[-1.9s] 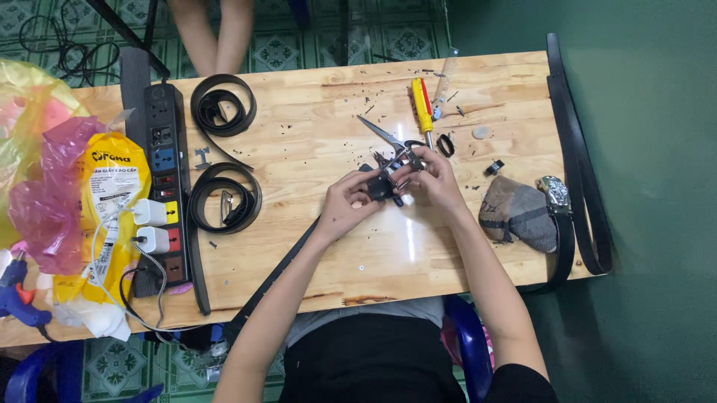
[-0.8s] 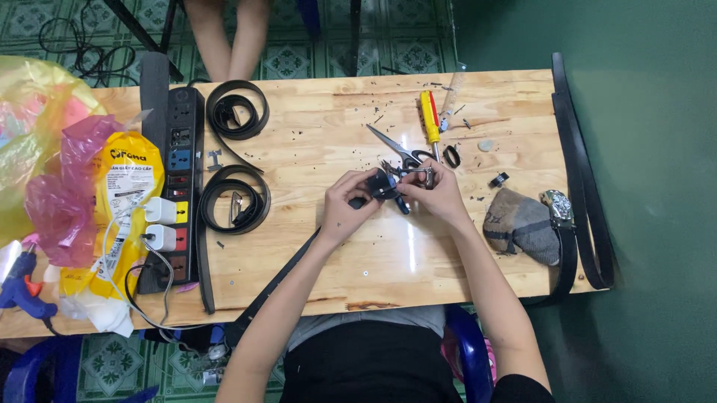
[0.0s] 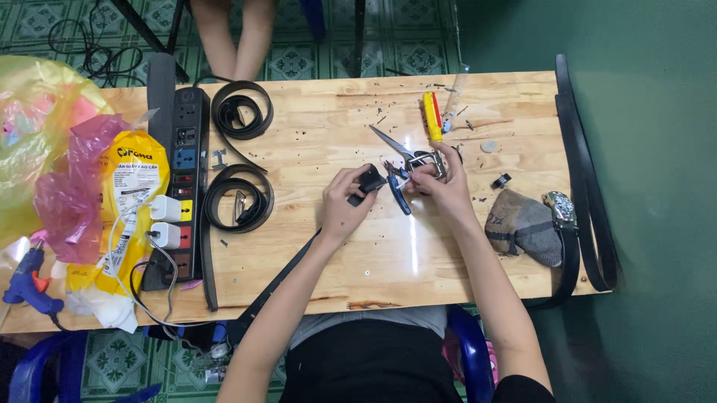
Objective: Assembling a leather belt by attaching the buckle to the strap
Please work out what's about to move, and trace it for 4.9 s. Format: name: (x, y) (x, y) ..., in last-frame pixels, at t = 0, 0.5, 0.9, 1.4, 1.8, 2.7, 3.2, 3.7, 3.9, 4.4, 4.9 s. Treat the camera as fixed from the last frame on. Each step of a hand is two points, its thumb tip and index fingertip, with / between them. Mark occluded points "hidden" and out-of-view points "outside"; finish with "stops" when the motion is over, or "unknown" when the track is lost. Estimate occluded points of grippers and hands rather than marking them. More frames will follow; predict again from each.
silver metal belt buckle: (428, 167) (429, 165) (425, 169) (417, 179) (412, 185) (398, 183) (391, 184) (384, 188) (382, 188) (379, 189) (377, 191)
small black leather buckle tab: (370, 180) (386, 190) (378, 189) (374, 184) (380, 182) (374, 181) (378, 178) (367, 178) (363, 180) (359, 188) (351, 189)
left hand: (374, 193)/(370, 165) (382, 205)/(382, 171) (363, 188)/(363, 165) (361, 186)/(360, 169) (368, 189)/(370, 177) (383, 192)/(381, 185) (379, 188)/(381, 182) (371, 184)/(351, 173) (371, 184)/(331, 161) (362, 186)/(352, 167) (363, 189)/(355, 166)
right hand: (413, 177)/(433, 144) (418, 173)/(423, 161) (411, 180)/(420, 161) (394, 190)/(404, 177) (390, 185)/(402, 181) (384, 190)/(394, 167) (390, 187)/(382, 168) (387, 192)/(375, 173) (389, 188)/(377, 174) (383, 187)/(371, 176) (381, 189)/(370, 179)

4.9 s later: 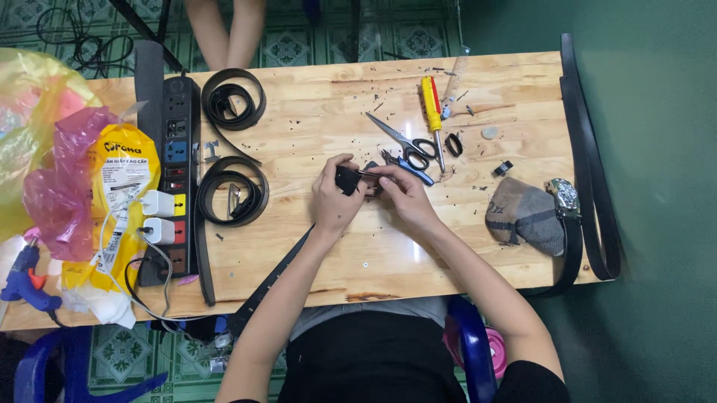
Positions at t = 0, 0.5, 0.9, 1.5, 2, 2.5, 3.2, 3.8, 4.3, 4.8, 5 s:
silver metal belt buckle: (374, 181) (380, 180) (384, 180) (383, 176) (385, 177) (384, 178) (374, 183) (373, 194) stops
small black leather buckle tab: (347, 179) (353, 172) (360, 171) (361, 168) (361, 168) (360, 168) (358, 167) (366, 175) (370, 175) stops
left hand: (359, 179)/(351, 156) (375, 184)/(359, 155) (370, 174)/(363, 159) (372, 174)/(358, 157) (372, 174)/(358, 157) (367, 171)/(357, 152) (362, 168)/(339, 145) (364, 170)/(353, 152) (374, 181)/(366, 160) stops
right hand: (378, 179)/(366, 168) (389, 174)/(379, 162) (394, 173)/(383, 161) (380, 189)/(381, 158) (387, 179)/(384, 158) (387, 181)/(384, 161) (381, 196)/(378, 177) (374, 200)/(374, 180) (374, 187)/(377, 173) (375, 182)/(378, 169) (378, 180)/(379, 171)

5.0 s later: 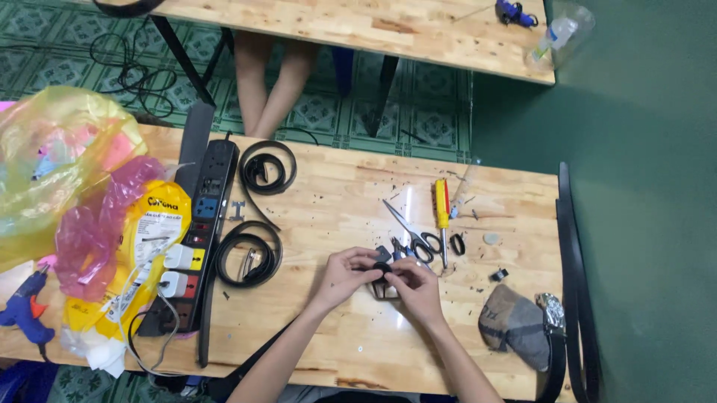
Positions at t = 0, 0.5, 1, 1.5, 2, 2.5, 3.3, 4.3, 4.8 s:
right hand: (387, 274)/(389, 265) (387, 275)/(387, 268) (390, 275)/(391, 268) (390, 274)/(389, 266) (390, 277)/(390, 269) (386, 279)/(391, 267) (377, 287)/(384, 272) (383, 284)/(384, 280) (385, 280)/(386, 279)

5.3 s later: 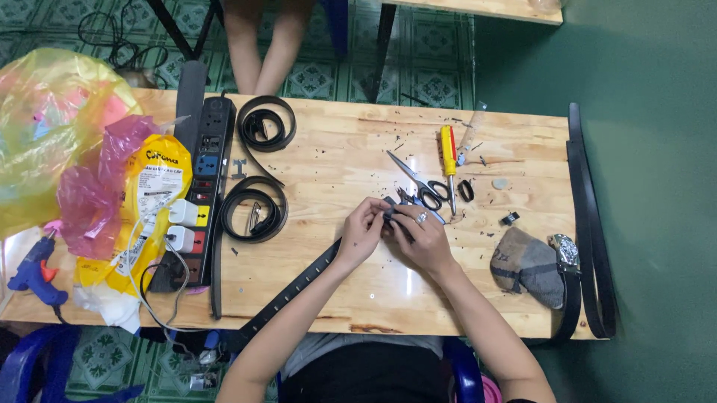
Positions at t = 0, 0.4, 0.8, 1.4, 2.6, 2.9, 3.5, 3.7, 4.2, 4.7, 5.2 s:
silver metal belt buckle: (402, 227) (405, 227) (412, 228) (408, 221) (406, 223) (408, 223) (411, 228) (411, 230) (423, 222) (438, 213) (424, 222)
small black leather buckle tab: (390, 217) (392, 222) (402, 220) (394, 211) (385, 213) (385, 213) (385, 216) (386, 214) (408, 203) (425, 196) (410, 212)
left hand: (382, 215)/(390, 209) (383, 215)/(389, 211) (392, 221)/(394, 210) (387, 210)/(390, 203) (398, 223)/(388, 201) (395, 224)/(386, 202) (396, 225)/(392, 206) (397, 226)/(392, 205) (375, 203)/(374, 196) (386, 228)/(383, 201) (390, 219)/(392, 202)
right hand: (390, 219)/(392, 219) (400, 215)/(401, 213) (400, 221)/(403, 212) (394, 225)/(402, 200) (392, 230)/(394, 200) (403, 227)/(400, 200) (398, 226)/(400, 202) (398, 233)/(400, 210) (415, 214)/(420, 199) (439, 197)/(437, 187) (421, 207)/(410, 199)

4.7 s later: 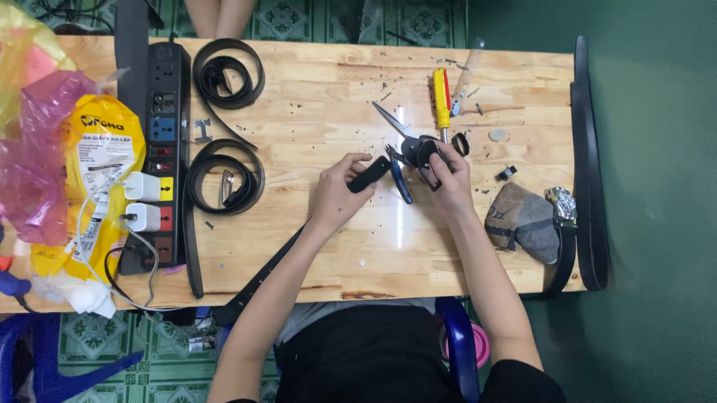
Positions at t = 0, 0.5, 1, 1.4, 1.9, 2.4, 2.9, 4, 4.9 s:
silver metal belt buckle: (431, 170) (417, 183) (417, 189) (419, 193) (419, 186) (422, 166) (416, 159) (413, 159) (418, 165)
small black leather buckle tab: (417, 151) (401, 173) (400, 182) (402, 185) (402, 187) (404, 181) (396, 176) stops
left hand: (375, 190)/(370, 160) (379, 181)/(380, 161) (388, 194)/(390, 170) (389, 201)/(393, 180) (388, 195)/(398, 175) (384, 193)/(392, 166) (383, 189)/(388, 176) (385, 182)/(390, 176) (389, 183)/(393, 175)
right hand: (432, 152)/(430, 140) (413, 166)/(401, 158) (412, 169)/(401, 165) (411, 170)/(402, 169) (405, 173)/(399, 166) (412, 184)/(415, 154) (405, 183)/(418, 143) (401, 173)/(414, 139) (398, 177)/(414, 142)

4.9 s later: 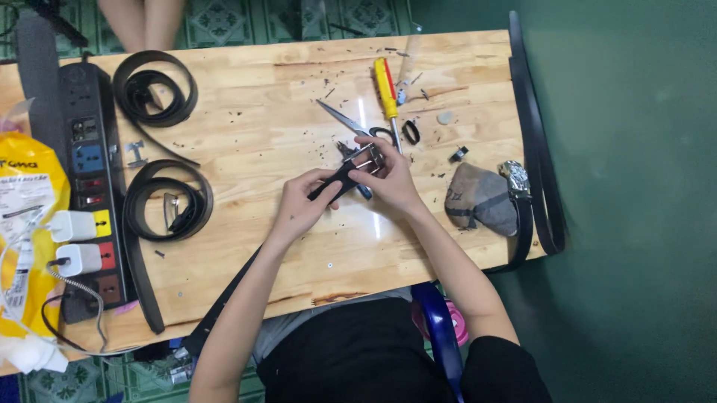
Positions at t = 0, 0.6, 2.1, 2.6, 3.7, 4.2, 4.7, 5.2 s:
silver metal belt buckle: (367, 160) (364, 162) (365, 169) (379, 158) (364, 167) (348, 177) (341, 189) (344, 196)
small black leather buckle tab: (348, 175) (347, 170) (349, 173) (355, 165) (342, 170) (327, 174) (330, 180) (339, 179)
left hand: (340, 183)/(344, 174) (337, 185)/(340, 172) (339, 193)/(339, 186) (324, 176)/(316, 157) (327, 175)/(327, 162) (330, 178)/(323, 157) (332, 179)/(327, 162) (330, 178)/(329, 162)
right hand: (349, 176)/(359, 138) (354, 170)/(354, 145) (345, 179)/(349, 156) (355, 171)/(370, 143) (345, 184)/(350, 151) (337, 192)/(336, 162) (334, 199)/(335, 171) (344, 183)/(342, 175)

